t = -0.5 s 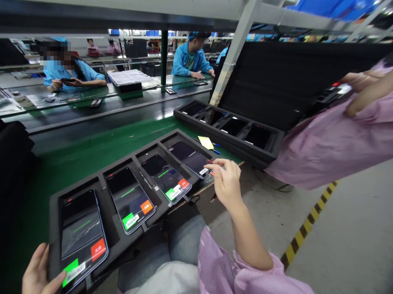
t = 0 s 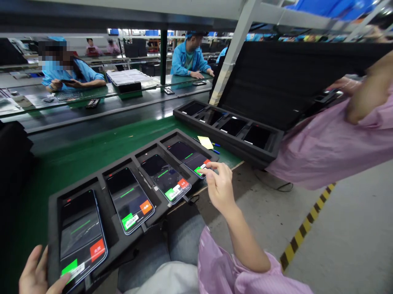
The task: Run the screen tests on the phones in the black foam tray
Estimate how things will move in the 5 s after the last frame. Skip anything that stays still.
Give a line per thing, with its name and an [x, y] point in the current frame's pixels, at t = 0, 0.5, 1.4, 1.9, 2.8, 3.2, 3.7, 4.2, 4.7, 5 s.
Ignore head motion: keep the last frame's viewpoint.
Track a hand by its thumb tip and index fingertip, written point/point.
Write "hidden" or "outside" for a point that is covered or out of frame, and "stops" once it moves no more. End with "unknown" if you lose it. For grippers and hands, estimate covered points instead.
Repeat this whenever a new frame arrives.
right hand: [208, 175]/[195, 175] [162, 221]/[153, 207] [152, 213]/[143, 206] [133, 218]/[130, 206] [135, 210]/[137, 207] [135, 210]/[133, 202] [135, 203]/[137, 196] [134, 200]/[136, 192] [134, 203]/[140, 204] [133, 206]/[139, 206]

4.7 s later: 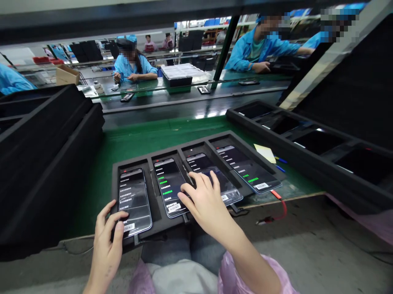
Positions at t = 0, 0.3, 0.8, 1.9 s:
right hand: [180, 192]/[183, 195] [180, 194]/[182, 196] [180, 194]/[181, 193] [214, 180]/[208, 177]

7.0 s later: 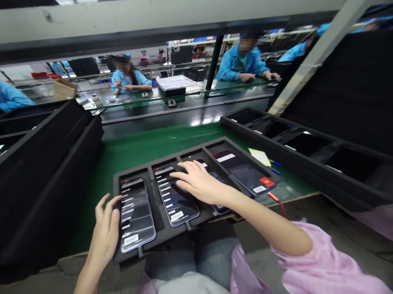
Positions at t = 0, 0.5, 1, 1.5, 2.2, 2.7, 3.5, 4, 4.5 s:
left hand: [115, 208]/[120, 199] [120, 208]/[126, 202] [114, 197]/[120, 186] [171, 169]/[161, 157] [232, 148]/[223, 140] [156, 175]/[149, 164] [127, 193]/[120, 184] [120, 194]/[113, 185] [119, 195]/[113, 182]
right hand: [177, 183]/[171, 176] [197, 195]/[185, 182] [244, 245]/[223, 235] unknown

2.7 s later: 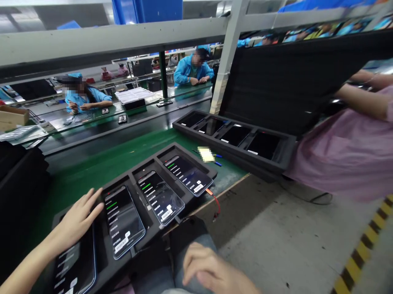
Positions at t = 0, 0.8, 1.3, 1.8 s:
left hand: [101, 203]/[100, 191] [56, 240]/[58, 227] [53, 241]/[53, 229] [57, 240]/[53, 226]
right hand: [200, 276]/[183, 283] [167, 168]/[165, 172] [141, 191]/[140, 193] [118, 207]/[118, 204]

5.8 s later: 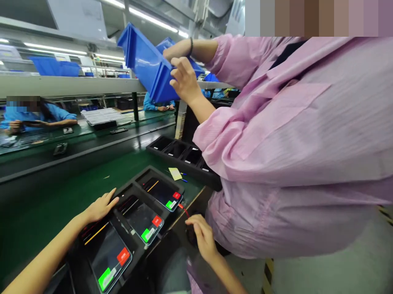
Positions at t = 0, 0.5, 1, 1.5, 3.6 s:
left hand: [117, 198]/[115, 190] outside unknown
right hand: [198, 225]/[182, 229] [177, 203]/[169, 205] [150, 241]/[145, 240] [105, 271]/[105, 268] [144, 202]/[141, 209]

